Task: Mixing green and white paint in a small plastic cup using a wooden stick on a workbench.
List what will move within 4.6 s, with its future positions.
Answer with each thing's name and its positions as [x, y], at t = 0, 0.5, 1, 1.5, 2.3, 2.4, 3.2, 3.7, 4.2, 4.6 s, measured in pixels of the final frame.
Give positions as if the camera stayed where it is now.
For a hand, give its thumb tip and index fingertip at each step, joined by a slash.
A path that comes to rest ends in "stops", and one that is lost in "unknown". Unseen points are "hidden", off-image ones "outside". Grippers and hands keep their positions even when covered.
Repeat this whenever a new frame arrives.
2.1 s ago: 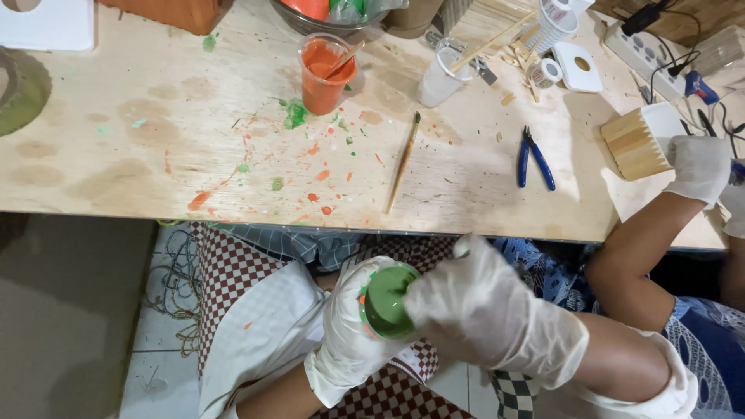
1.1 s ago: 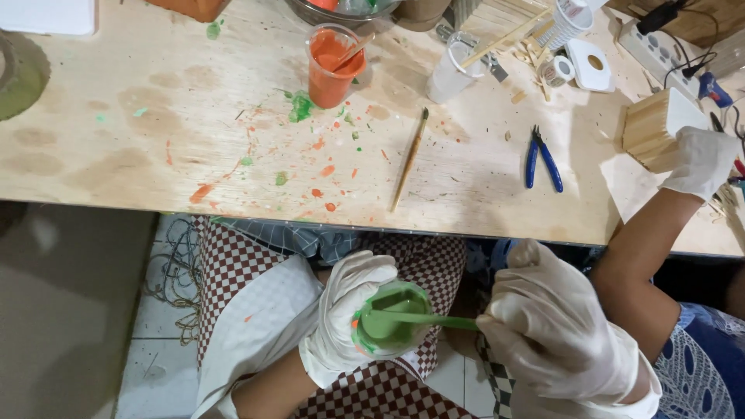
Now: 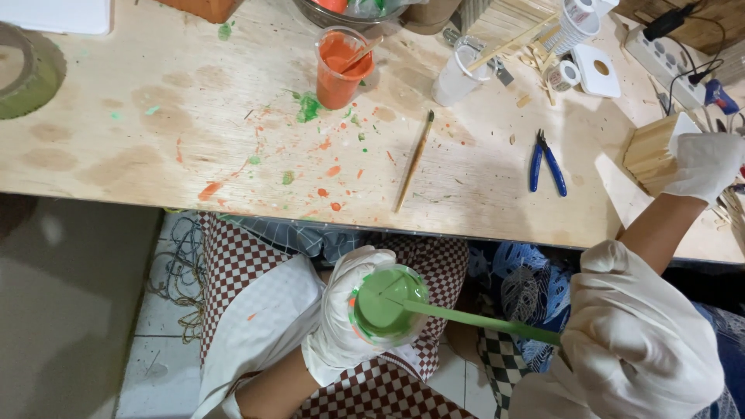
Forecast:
plastic cup of green paint: [389, 304] [391, 304] [397, 306] [387, 289] [388, 284] [388, 283] [401, 293] [395, 282] [393, 255] [404, 172]
green-coated wooden stick: [483, 322] [474, 315] [457, 302] [414, 281] [526, 301] [554, 315] [418, 288] [421, 268] [424, 238] [443, 169]
left hand: [426, 321]/[378, 262] [426, 323]/[384, 266] [427, 321]/[385, 271] [420, 294]/[368, 254] [423, 297]/[380, 249] [423, 296]/[381, 247] [428, 307]/[403, 263] [424, 295]/[397, 253] [423, 265]/[391, 224] [436, 184]/[400, 139]

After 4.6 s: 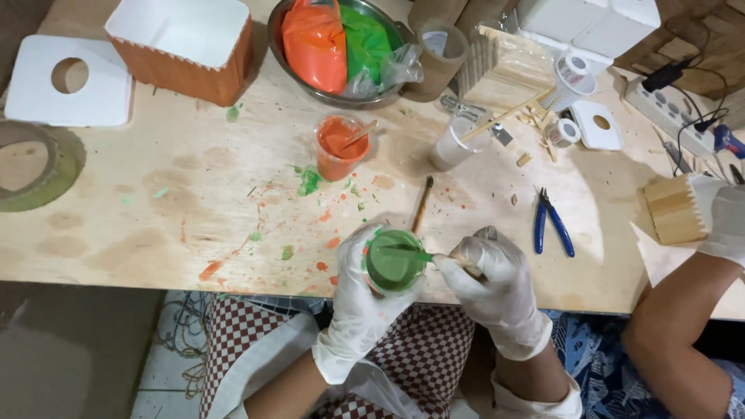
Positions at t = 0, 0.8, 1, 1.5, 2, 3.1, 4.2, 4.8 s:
plastic cup of green paint: [393, 262] [395, 222] [396, 224] [397, 218] stops
green-coated wooden stick: [433, 257] [420, 228] [421, 227] [418, 223] stops
plastic cup of orange paint: [341, 147] [341, 147] [341, 147] [341, 147] [339, 146] [369, 186] stops
orange-coated wooden stick: [359, 135] [359, 135] [359, 135] [359, 135] [359, 135] [403, 175] [462, 205] [437, 212]
left hand: [426, 272]/[389, 230] [424, 244]/[385, 197] [419, 248]/[376, 196] [338, 239]/[310, 179] [376, 175]/[346, 119] [383, 189]/[384, 139] [385, 192]/[378, 138] [383, 191]/[378, 135]
right hand: [439, 251]/[463, 272] [430, 226]/[444, 240] [434, 226]/[457, 237] [430, 228]/[449, 232] [395, 142]/[407, 130] [440, 170]/[443, 162] [529, 195]/[539, 182] [496, 216]/[517, 212]

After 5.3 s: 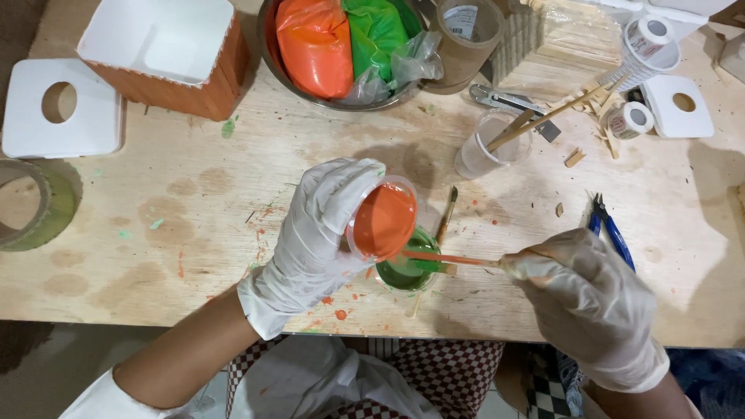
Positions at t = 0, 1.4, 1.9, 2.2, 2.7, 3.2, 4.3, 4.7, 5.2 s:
green-coated wooden stick: [433, 267] [433, 267] [433, 267] [433, 267] [433, 267] [433, 267] [433, 270] [438, 245] [440, 252]
plastic cup of orange paint: [378, 221] [352, 213] [342, 193] [347, 188] stops
orange-coated wooden stick: [454, 258] [468, 230] [462, 254] [464, 269] [453, 270] [423, 200] [371, 197] stops
left hand: [389, 234]/[375, 178] [384, 241]/[355, 176] [376, 225]/[335, 155] [376, 222]/[338, 151] [373, 215]/[345, 154] [327, 180]/[329, 169] [436, 282]/[394, 224] stops
right hand: [519, 271]/[549, 277] [536, 218]/[552, 230] [580, 246]/[582, 286] [539, 257]/[556, 282] [514, 277]/[523, 270] [484, 208]/[502, 208] [458, 269]/[460, 282] [480, 251]/[452, 256] [470, 249]/[451, 261]

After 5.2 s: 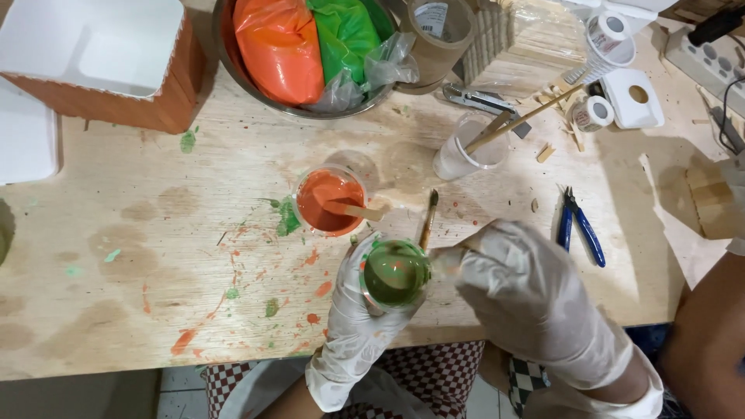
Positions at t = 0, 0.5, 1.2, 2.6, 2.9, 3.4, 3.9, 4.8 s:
green-coated wooden stick: [428, 263] [432, 262] [437, 266] [402, 289] [410, 282] [403, 277] [400, 276] [395, 280]
left hand: [427, 292]/[374, 237] [426, 293]/[372, 236] [426, 293]/[372, 235] [421, 293]/[370, 236] [422, 295]/[372, 236] [421, 295]/[372, 235] [419, 301]/[371, 236] [411, 292]/[374, 234]
right hand: [460, 259]/[441, 273] [457, 259]/[446, 273] [459, 262]/[449, 273] [440, 281]/[431, 273] [439, 279]/[417, 279] [412, 285]/[406, 270] [425, 271]/[411, 268] [423, 278]/[410, 257]

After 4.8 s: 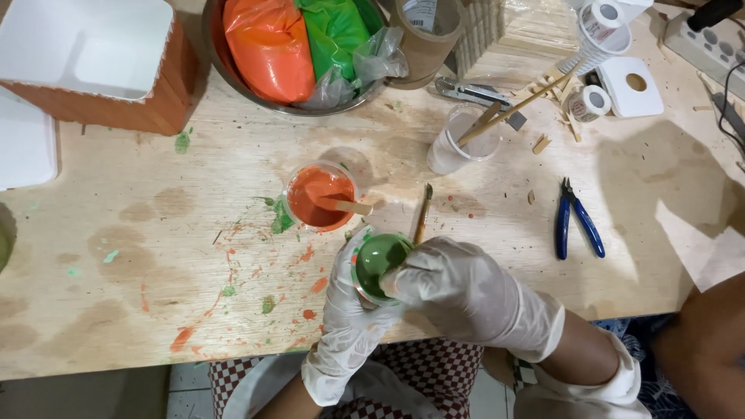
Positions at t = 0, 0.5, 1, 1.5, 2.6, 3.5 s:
green-coated wooden stick: [391, 277] [394, 269] [387, 268] [389, 280] [392, 276] [416, 254]
left hand: [406, 287]/[368, 231] [409, 300]/[368, 233] [377, 258]/[368, 232] [363, 251]/[363, 233] [358, 241]/[368, 233] [355, 240]/[376, 236]
right hand: [419, 274]/[407, 253] [409, 275]/[394, 262] [399, 244]/[403, 251] [395, 259]/[383, 252] [406, 259]/[399, 264] [447, 221]/[437, 227]

